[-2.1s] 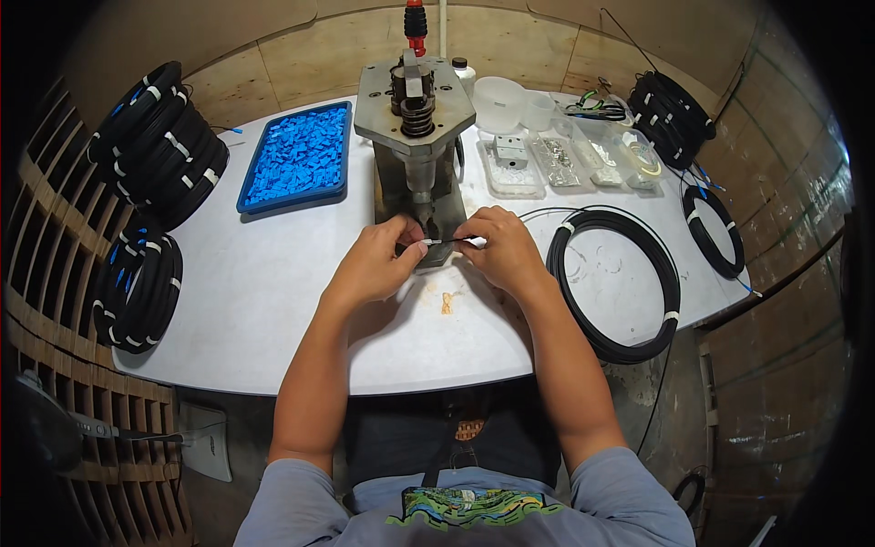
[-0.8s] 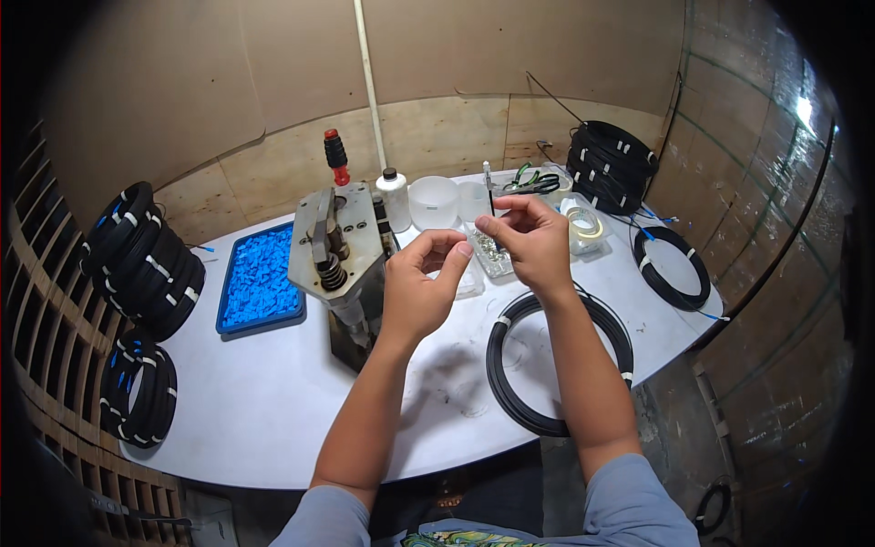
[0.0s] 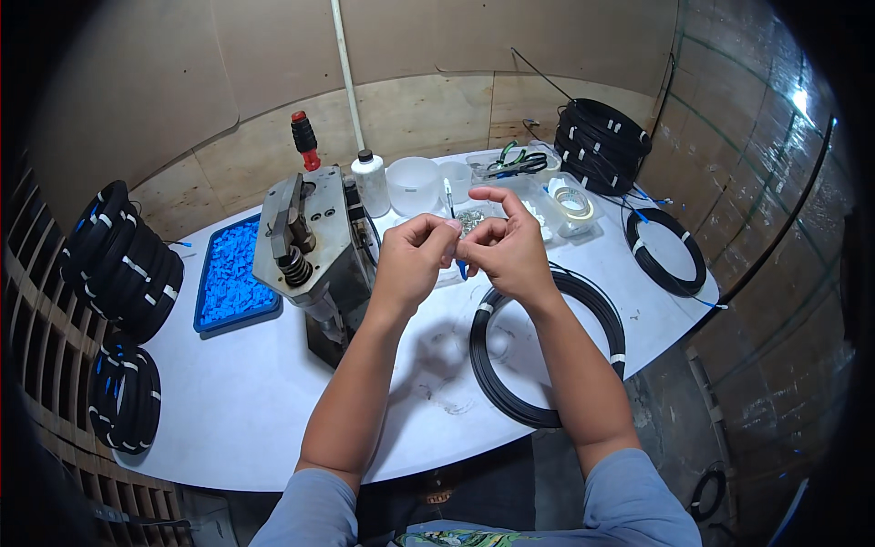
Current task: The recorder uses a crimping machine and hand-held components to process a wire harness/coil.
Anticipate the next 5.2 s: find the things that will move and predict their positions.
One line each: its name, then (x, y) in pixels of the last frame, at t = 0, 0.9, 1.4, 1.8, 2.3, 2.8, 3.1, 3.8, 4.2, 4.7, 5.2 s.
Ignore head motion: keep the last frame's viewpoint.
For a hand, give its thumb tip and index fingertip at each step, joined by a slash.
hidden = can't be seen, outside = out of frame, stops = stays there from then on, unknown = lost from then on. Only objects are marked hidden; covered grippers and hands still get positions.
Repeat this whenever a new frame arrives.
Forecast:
black cable end with white connector and blue boot: (454, 219) (437, 209) (447, 211) stops
left hand: (454, 222)/(458, 238) (438, 213)/(440, 237) (451, 216)/(451, 234) (453, 222)/(454, 234) (452, 220)/(453, 232) (447, 224)/(449, 234) (450, 226)/(450, 234) (448, 228)/(450, 236) (447, 225)/(454, 235) stops
right hand: (456, 245)/(468, 199) (442, 247)/(437, 245) (447, 246)/(447, 247) (449, 248)/(450, 252) (447, 244)/(444, 246) (446, 241)/(444, 249) (449, 241)/(446, 255) (451, 245)/(437, 255) (451, 244)/(441, 248) stops

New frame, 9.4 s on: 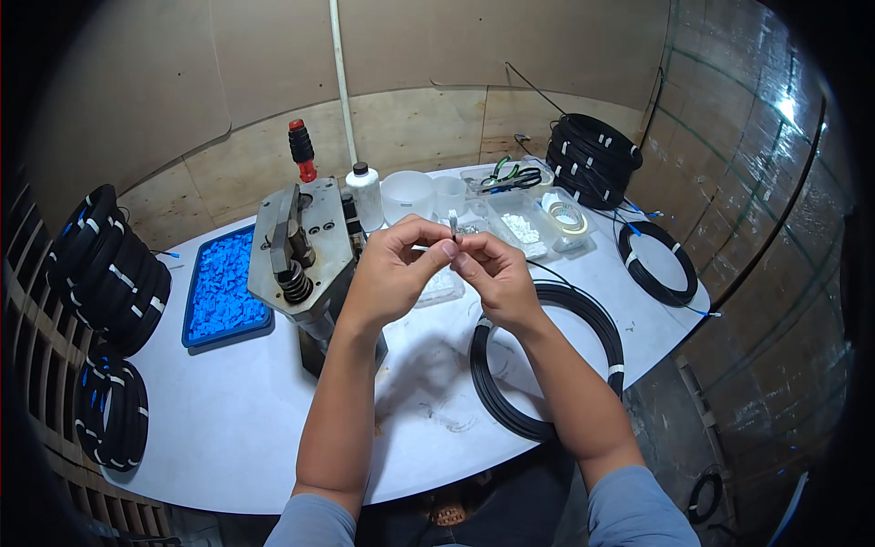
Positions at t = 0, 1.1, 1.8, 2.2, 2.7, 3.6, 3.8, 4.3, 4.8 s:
right hand: (452, 259)/(442, 250) (456, 259)/(446, 268) (458, 256)/(445, 269) (457, 257)/(451, 271) (456, 259)/(448, 267) (458, 259)/(451, 272) (454, 260)/(455, 269) (460, 255)/(455, 247) (451, 258)/(446, 259)

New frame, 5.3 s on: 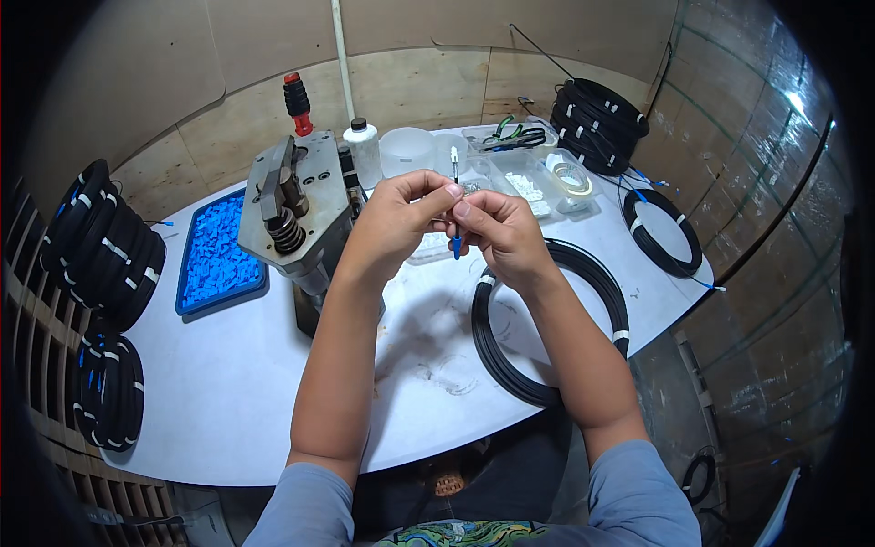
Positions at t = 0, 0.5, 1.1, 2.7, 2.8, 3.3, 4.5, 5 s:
black cable end with white connector and blue boot: (457, 183) (457, 184) (453, 183) (452, 180) (454, 180) (456, 181) (458, 181) (465, 202)
left hand: (458, 189)/(459, 198) (458, 190)/(459, 196) (456, 189)/(457, 199) (450, 183)/(462, 193) (451, 183)/(463, 193) (454, 184)/(462, 194) (447, 177)/(448, 177) (279, 154)/(271, 133)

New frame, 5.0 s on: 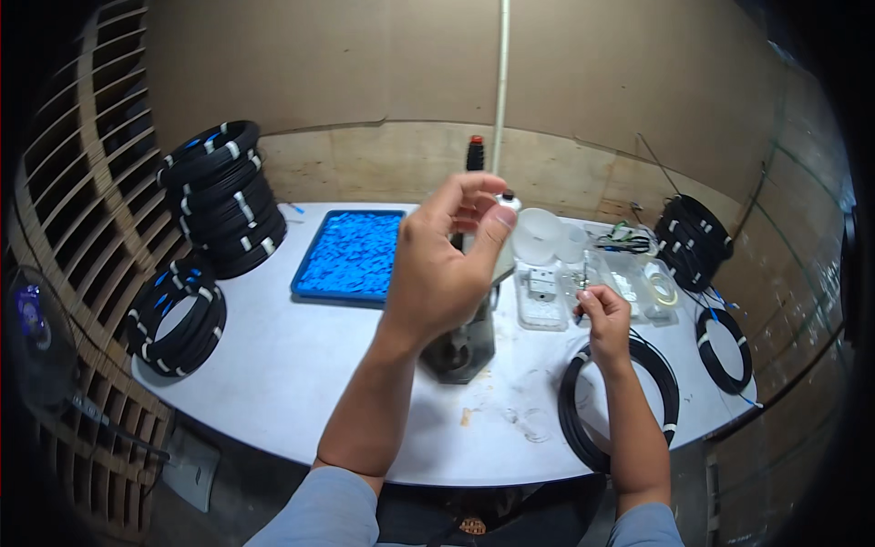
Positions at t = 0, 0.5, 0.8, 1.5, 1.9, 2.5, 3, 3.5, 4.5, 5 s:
small blue plastic connector housing: hidden hidden hidden hidden hidden hidden hidden (396, 199) (584, 246) (576, 248)
left hand: (510, 211)/(499, 191) (350, 240)/(347, 236) (357, 275)/(352, 268) (352, 266)/(349, 262) (353, 265)/(350, 263) (356, 273)/(353, 269) (357, 260)/(355, 250) (391, 202)/(394, 188) (576, 249)/(583, 226) (571, 250)/(575, 231)

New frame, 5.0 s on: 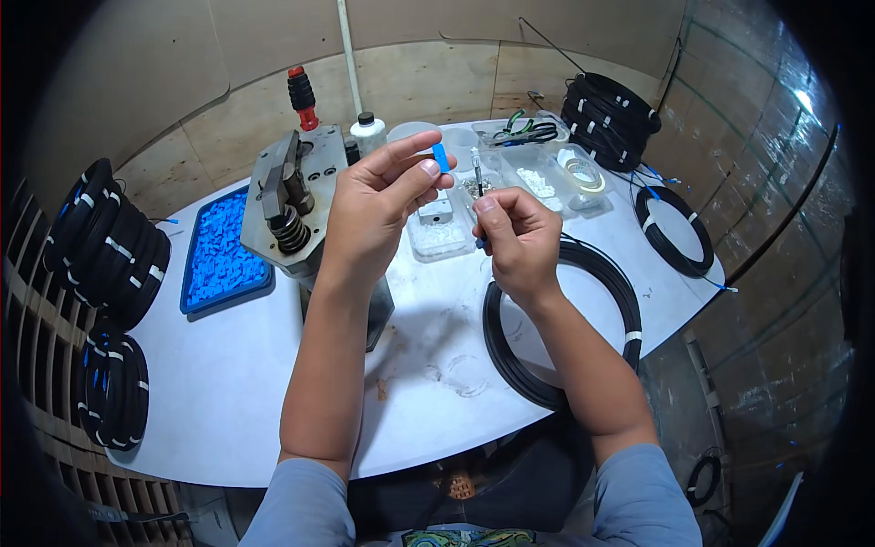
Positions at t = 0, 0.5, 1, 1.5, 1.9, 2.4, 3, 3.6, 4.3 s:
small blue plastic connector housing: (440, 157) (452, 164) (453, 166) (455, 168) (452, 164) (454, 165) (456, 167) hidden hidden
left hand: (432, 162)/(436, 137) (443, 169)/(449, 145) (446, 171)/(452, 148) stops
right hand: (477, 201)/(473, 210) (467, 205)/(464, 217) (463, 207)/(464, 219) (464, 206)/(462, 219) (469, 203)/(468, 216) (467, 205)/(466, 217) (466, 207)/(462, 219) (472, 207)/(465, 227) (474, 206)/(469, 226)

